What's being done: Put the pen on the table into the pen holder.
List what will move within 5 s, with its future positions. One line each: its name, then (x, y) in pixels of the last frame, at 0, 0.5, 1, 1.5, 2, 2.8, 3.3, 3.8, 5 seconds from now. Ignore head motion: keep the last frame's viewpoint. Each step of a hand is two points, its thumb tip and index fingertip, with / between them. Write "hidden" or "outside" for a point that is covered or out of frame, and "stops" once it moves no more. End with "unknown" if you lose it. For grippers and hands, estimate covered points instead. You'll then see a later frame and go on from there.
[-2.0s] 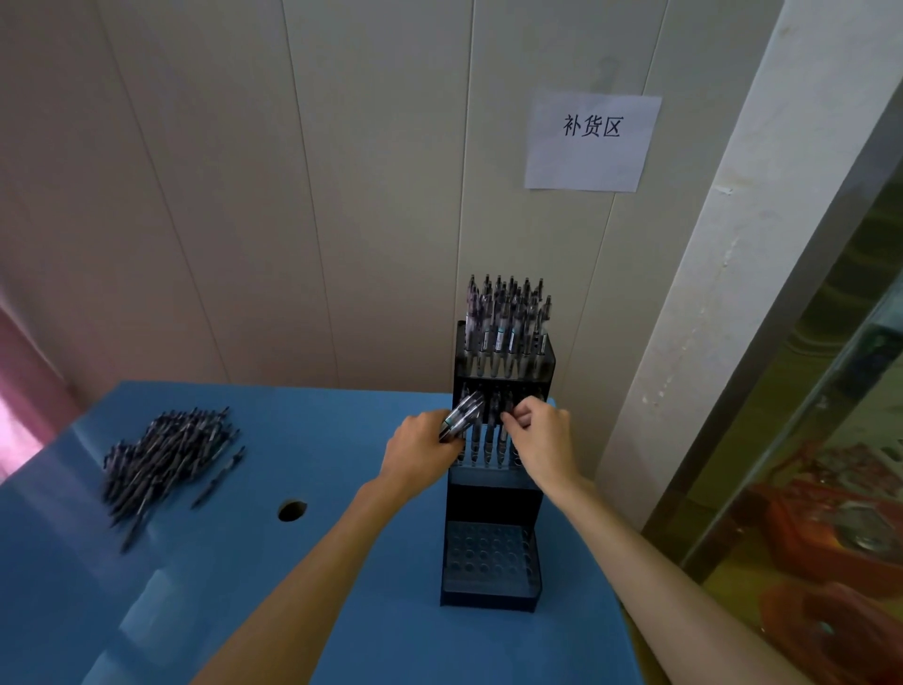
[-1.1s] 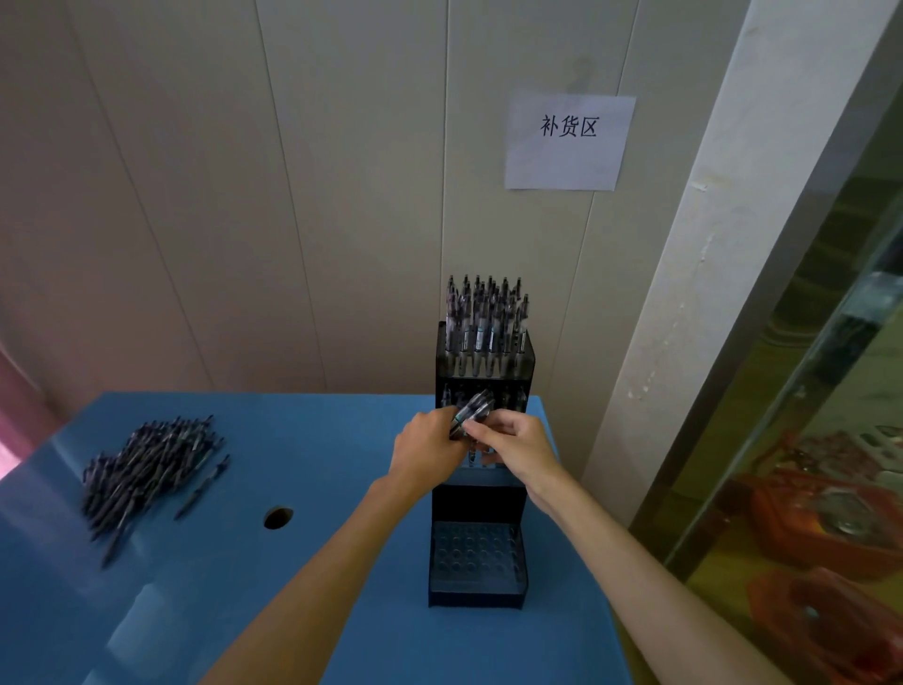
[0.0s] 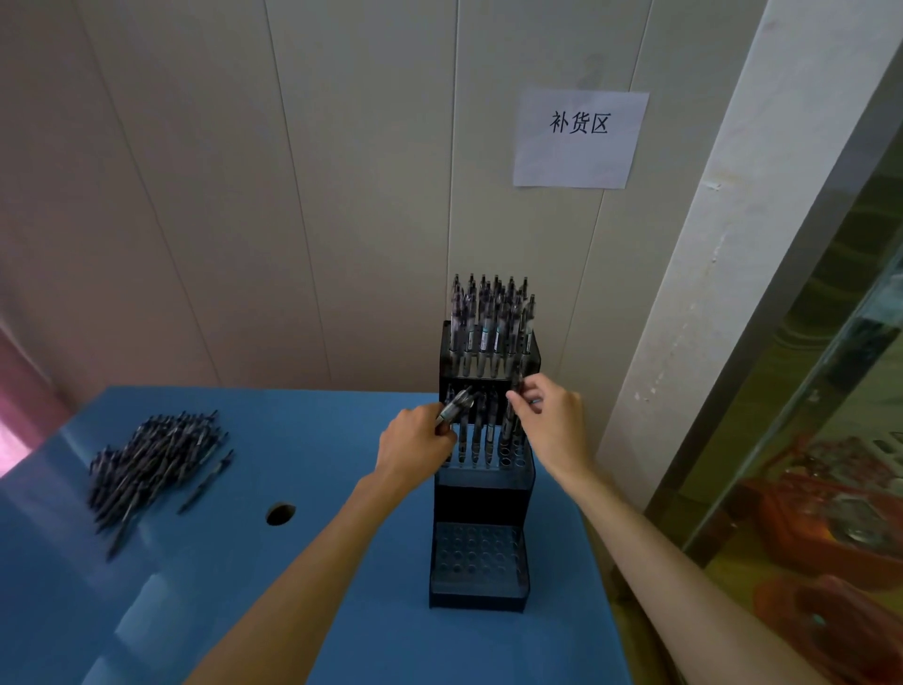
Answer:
black gel pen: (512, 404) (508, 427) hidden hidden hidden hidden hidden hidden hidden
black gel pen: hidden hidden hidden (491, 400) (533, 393) (527, 409) (519, 430) hidden hidden
left hand: (439, 433)/(434, 436) (444, 429)/(440, 433) (461, 426)/(446, 431) (471, 432)/(460, 440) (458, 428)/(441, 433) (453, 432)/(438, 437) (451, 434)/(437, 439) (460, 429)/(455, 436) (421, 426)/(418, 412)
right hand: (512, 394)/(516, 393) (502, 423)/(515, 435) (493, 432)/(498, 441) (499, 403)/(495, 399) (540, 378)/(536, 381) (527, 402)/(527, 403) (522, 432)/(526, 448) (461, 408)/(458, 412) (446, 400)/(460, 402)

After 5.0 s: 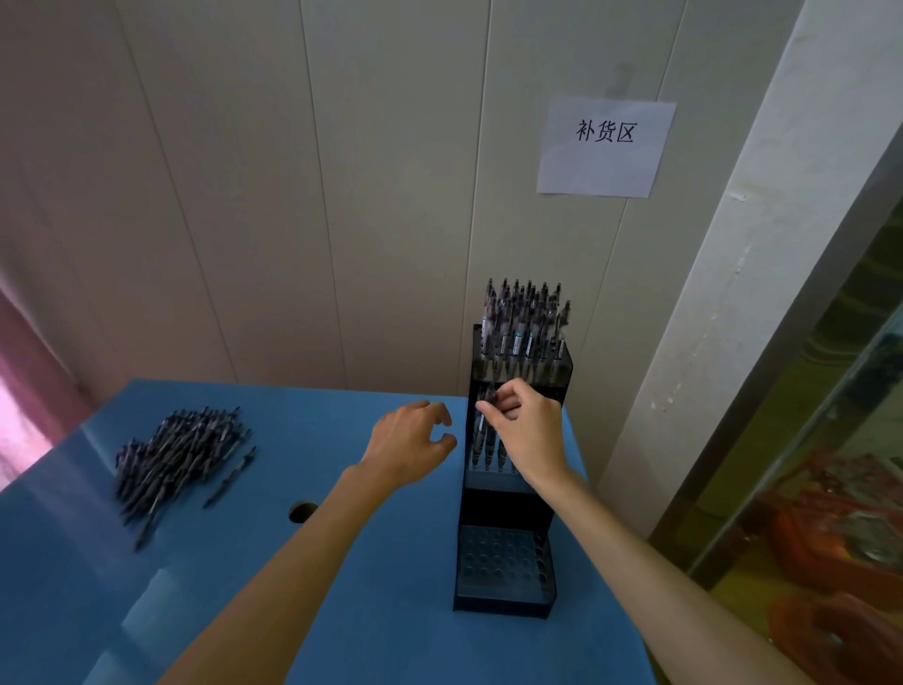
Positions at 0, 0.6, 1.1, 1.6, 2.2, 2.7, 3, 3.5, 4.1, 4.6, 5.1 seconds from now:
left hand: (452, 429)/(448, 414) (455, 437)/(453, 424) (453, 442)/(448, 428) (346, 468)/(342, 431) (32, 533)/(43, 487) outside (3, 490)/(18, 475) (94, 469)/(80, 483) (146, 439)/(122, 467) (138, 449)/(109, 452) (138, 463)/(115, 477)
right hand: (478, 404)/(492, 405) (472, 435)/(488, 452) (475, 451)/(478, 454) (378, 479)/(375, 457) (150, 525)/(162, 494) (91, 520)/(113, 494) (114, 493)/(132, 473) (150, 463)/(164, 451) (181, 471)/(190, 461) (193, 474)/(202, 464) (200, 476)/(210, 466)

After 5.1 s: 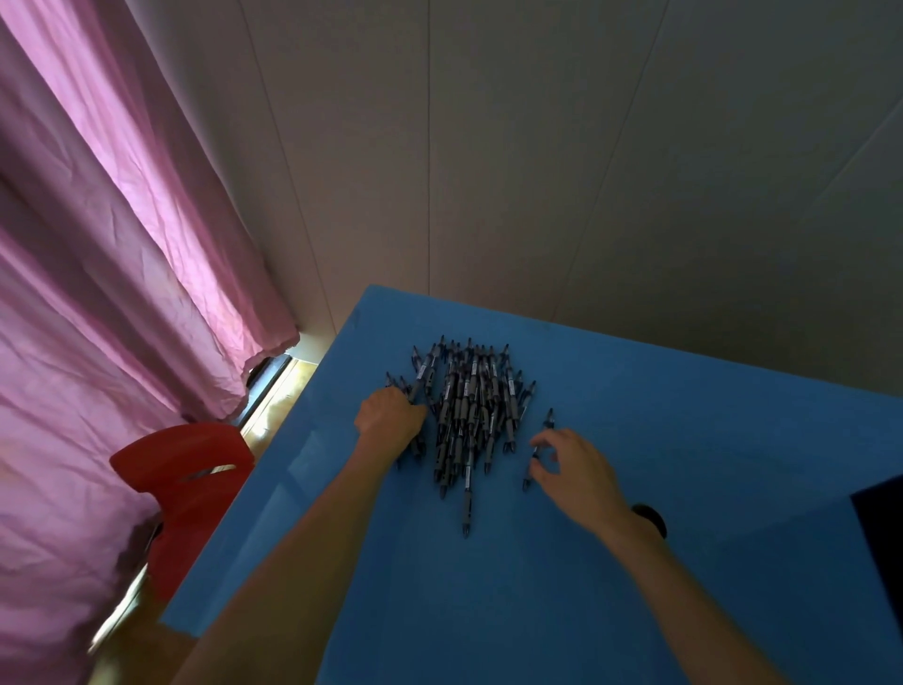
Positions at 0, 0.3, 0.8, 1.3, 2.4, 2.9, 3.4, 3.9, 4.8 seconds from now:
small bunch of black pens: (406, 417) (400, 405) (388, 379) (384, 371) (374, 391) (447, 395) (699, 519) outside outside
left hand: (419, 407)/(399, 420) (406, 420)/(392, 421) (405, 380)/(390, 398) (399, 387)/(391, 395) (393, 392)/(388, 408) (445, 428)/(436, 433) (664, 549)/(667, 559) outside outside
right hand: (531, 457)/(531, 441) (527, 459)/(525, 442) (528, 466)/(526, 452) (529, 460)/(526, 446) (515, 456)/(512, 440) (569, 460)/(565, 444) (861, 634)/(850, 591) outside outside

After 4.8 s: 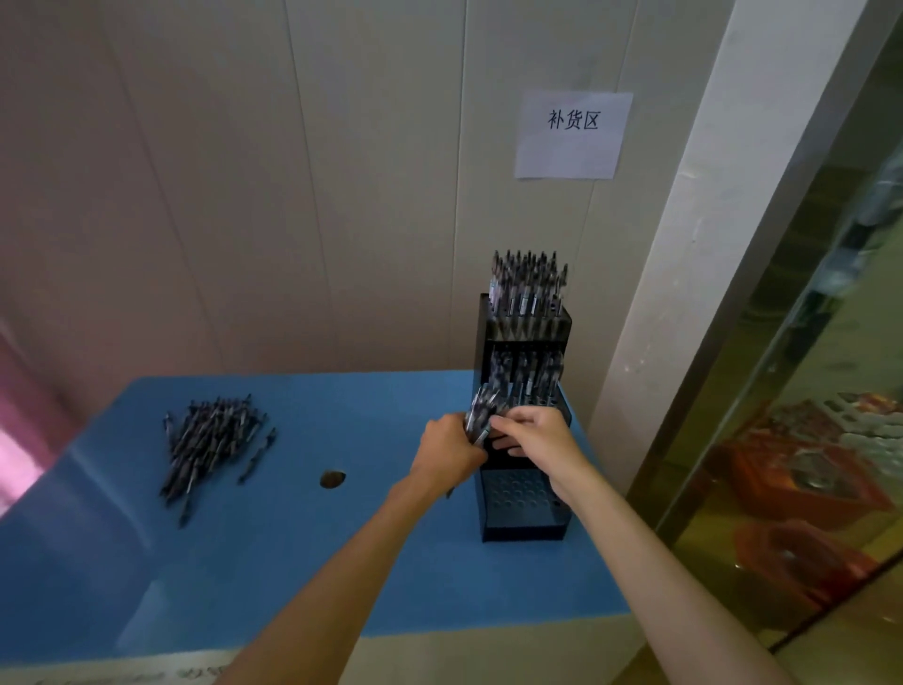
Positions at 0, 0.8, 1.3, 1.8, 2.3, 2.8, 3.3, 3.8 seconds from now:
small bunch of black pens: (478, 417) (466, 381) (468, 366) (484, 362) (492, 365) (499, 370) (478, 359) (481, 359)
black gel pen: hidden (525, 362) (515, 373) (508, 390) hidden hidden hidden hidden
black gel pen: hidden hidden hidden hidden hidden (519, 358) (541, 360) (523, 377)
left hand: (473, 453)/(472, 448) (467, 410)/(455, 407) (471, 392)/(458, 389) (485, 388)/(476, 387) (495, 385)/(493, 393) (503, 392)/(504, 396) (479, 382)/(469, 381) (483, 381)/(476, 381)
right hand: (492, 417)/(490, 427) (528, 346)/(536, 345) (509, 369)/(520, 365) (501, 383)/(512, 387) (504, 378)/(503, 377) (521, 353)/(526, 357) (543, 345)/(546, 338) (518, 373)/(523, 371)

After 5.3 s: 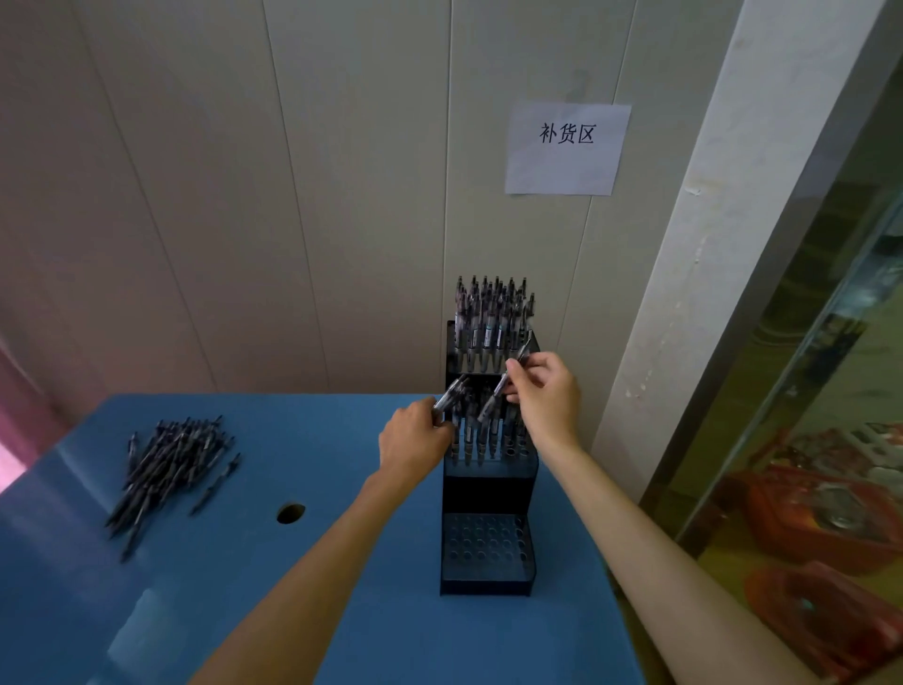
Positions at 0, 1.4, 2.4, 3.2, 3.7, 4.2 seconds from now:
small bunch of black pens: (447, 400) (455, 401) (470, 402) hidden hidden hidden
black gel pen: (504, 381) (504, 429) hidden hidden hidden hidden
black gel pen: hidden hidden (490, 391) (519, 408) (514, 412) (514, 428)
left hand: (437, 425)/(430, 428) (444, 426)/(437, 428) (466, 420)/(456, 418) (435, 419)/(426, 424) (438, 420)/(428, 425) (444, 422)/(434, 428)
right hand: (514, 362)/(518, 366) (492, 431)/(507, 440) (496, 379)/(502, 383) (518, 393)/(527, 389) (509, 399)/(518, 405) (510, 432)/(521, 448)

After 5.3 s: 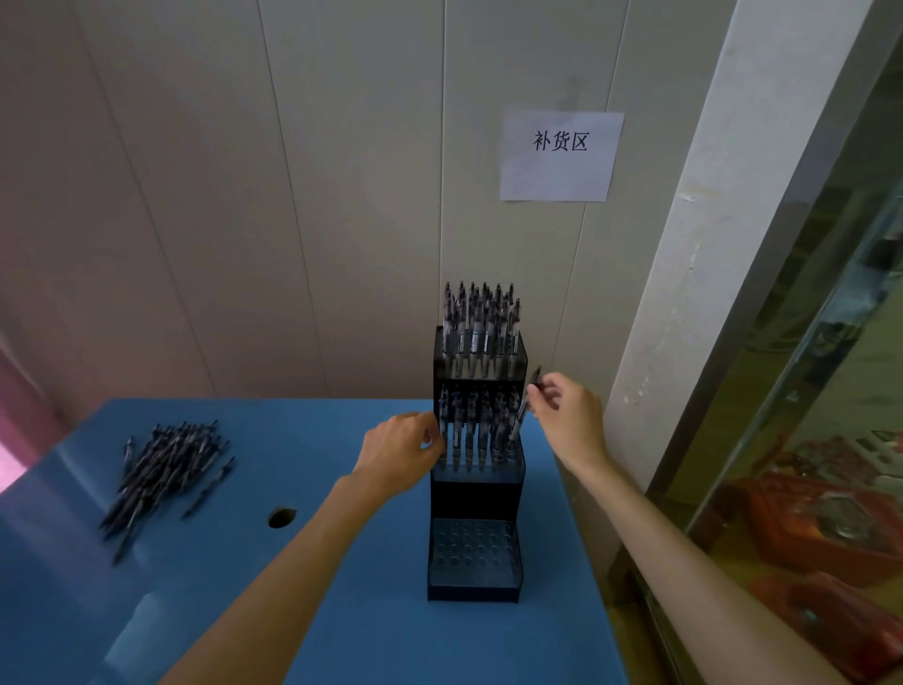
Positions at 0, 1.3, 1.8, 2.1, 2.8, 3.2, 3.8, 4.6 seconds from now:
black gel pen: (525, 403) (514, 433) hidden hidden hidden hidden hidden hidden
left hand: (435, 430)/(432, 434) (432, 442)/(433, 438) (366, 458)/(361, 435) (243, 494)/(240, 463) outside outside (92, 469)/(84, 469) (152, 454)/(127, 457)
right hand: (530, 388)/(532, 397) (516, 442)/(529, 462) (413, 476)/(407, 459) (303, 498)/(306, 471) (51, 524)/(72, 495) (69, 503)/(91, 480) (129, 463)/(143, 450) (168, 465)/(176, 456)

